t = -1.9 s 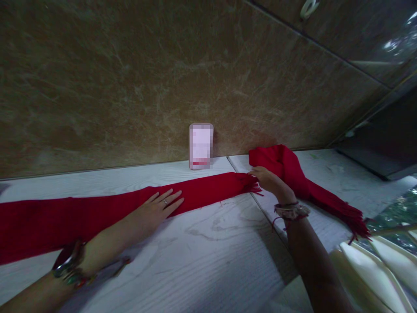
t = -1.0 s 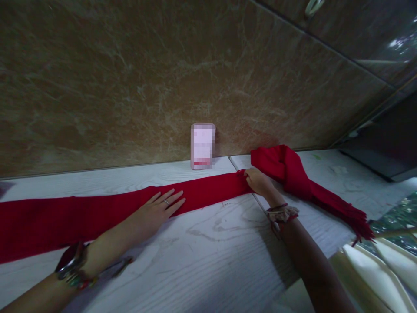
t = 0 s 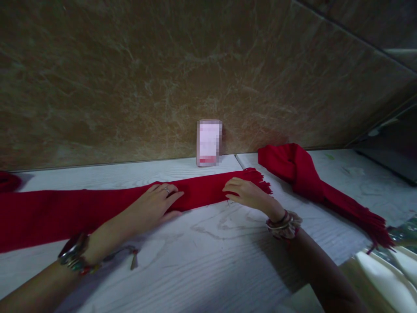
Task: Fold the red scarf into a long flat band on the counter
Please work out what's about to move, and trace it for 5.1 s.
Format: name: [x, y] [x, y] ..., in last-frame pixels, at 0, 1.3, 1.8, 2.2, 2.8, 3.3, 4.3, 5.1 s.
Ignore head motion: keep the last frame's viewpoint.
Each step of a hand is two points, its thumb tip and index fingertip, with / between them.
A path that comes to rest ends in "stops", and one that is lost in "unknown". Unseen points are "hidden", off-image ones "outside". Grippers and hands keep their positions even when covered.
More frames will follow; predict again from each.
long red fringed scarf: [160, 198] [153, 200] [153, 200] [155, 199] [156, 200] [148, 203] stops
left hand: [178, 208]/[182, 196] [168, 209]/[168, 215] [169, 205]/[172, 208] [165, 207]/[173, 207] [176, 222]/[188, 202] [125, 218]/[140, 204] [109, 227]/[144, 211] [154, 216]/[164, 196]
right hand: [226, 195]/[222, 194] [227, 196]/[222, 193] [229, 192]/[224, 195] [238, 190]/[232, 193] [226, 188]/[221, 177] [232, 184]/[225, 176] [187, 211]/[177, 207] [211, 194]/[204, 182]

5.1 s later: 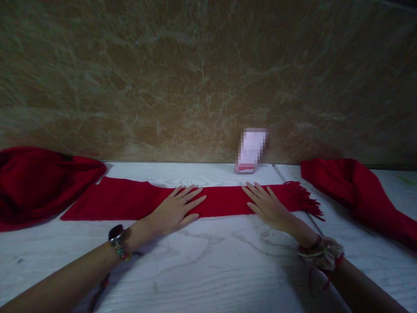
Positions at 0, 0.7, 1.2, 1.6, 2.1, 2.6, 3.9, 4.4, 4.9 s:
long red fringed scarf: [194, 202] [194, 202] [196, 207] [195, 210] [188, 213] [184, 220] [184, 222] [188, 218] [189, 217]
left hand: [200, 215]/[207, 198] [173, 212]/[179, 191] [104, 224]/[110, 200] [42, 208]/[61, 197] outside/[2, 194] outside [23, 221]/[43, 217] [79, 219]/[87, 217] [81, 212]/[85, 214]
right hand: [250, 203]/[243, 189] [208, 208]/[202, 190] [216, 212]/[207, 199] [221, 215]/[212, 200] [232, 217]/[223, 201] [231, 226]/[221, 205] [200, 201]/[199, 205] [198, 204]/[192, 201] [200, 200]/[194, 201]

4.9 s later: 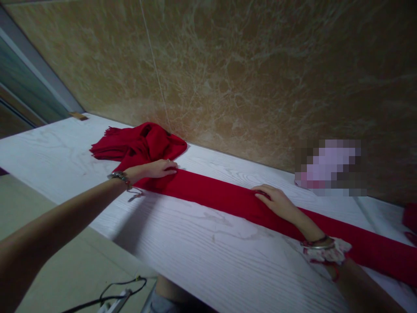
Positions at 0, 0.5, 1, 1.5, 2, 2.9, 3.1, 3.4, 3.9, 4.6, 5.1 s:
long red fringed scarf: [242, 202] [240, 202] [240, 202] [240, 202] [238, 205] [226, 208] [225, 208] [225, 208] [227, 206] [238, 213] [235, 211]
left hand: [175, 169]/[175, 171] [160, 191]/[171, 180] [164, 186]/[179, 184] [146, 188]/[170, 186] [144, 202]/[158, 188] [113, 168]/[118, 165] [112, 173]/[118, 169] [113, 167]/[109, 164] [132, 187]/[143, 177] [184, 214]/[198, 196] [186, 222]/[203, 214]
right hand: [256, 192]/[249, 192] [244, 221]/[234, 202] [235, 207]/[220, 198] [235, 211]/[219, 203] [213, 217]/[206, 199] [206, 215]/[196, 203] [206, 215]/[196, 203] [205, 215]/[196, 202] [206, 217]/[197, 203] [220, 220]/[211, 209] [239, 220]/[221, 213]

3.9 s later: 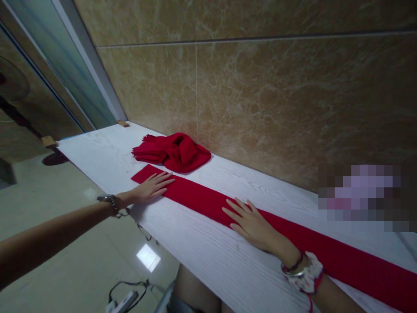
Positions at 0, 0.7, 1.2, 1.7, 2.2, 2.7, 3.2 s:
long red fringed scarf: [251, 219] [263, 227] [260, 225] [261, 226] [274, 230] [281, 232] [280, 232]
left hand: [164, 188]/[173, 180] [210, 219]/[223, 205] [212, 227]/[227, 223] [220, 230]/[237, 227] [269, 245]/[290, 248] [307, 255]/[304, 249] [295, 251]/[302, 255]
right hand: [231, 226]/[222, 211] [244, 231]/[236, 219] [265, 235]/[246, 224] [279, 256]/[264, 239] [339, 267]/[325, 242] [403, 291]/[387, 271] [374, 289]/[354, 280]

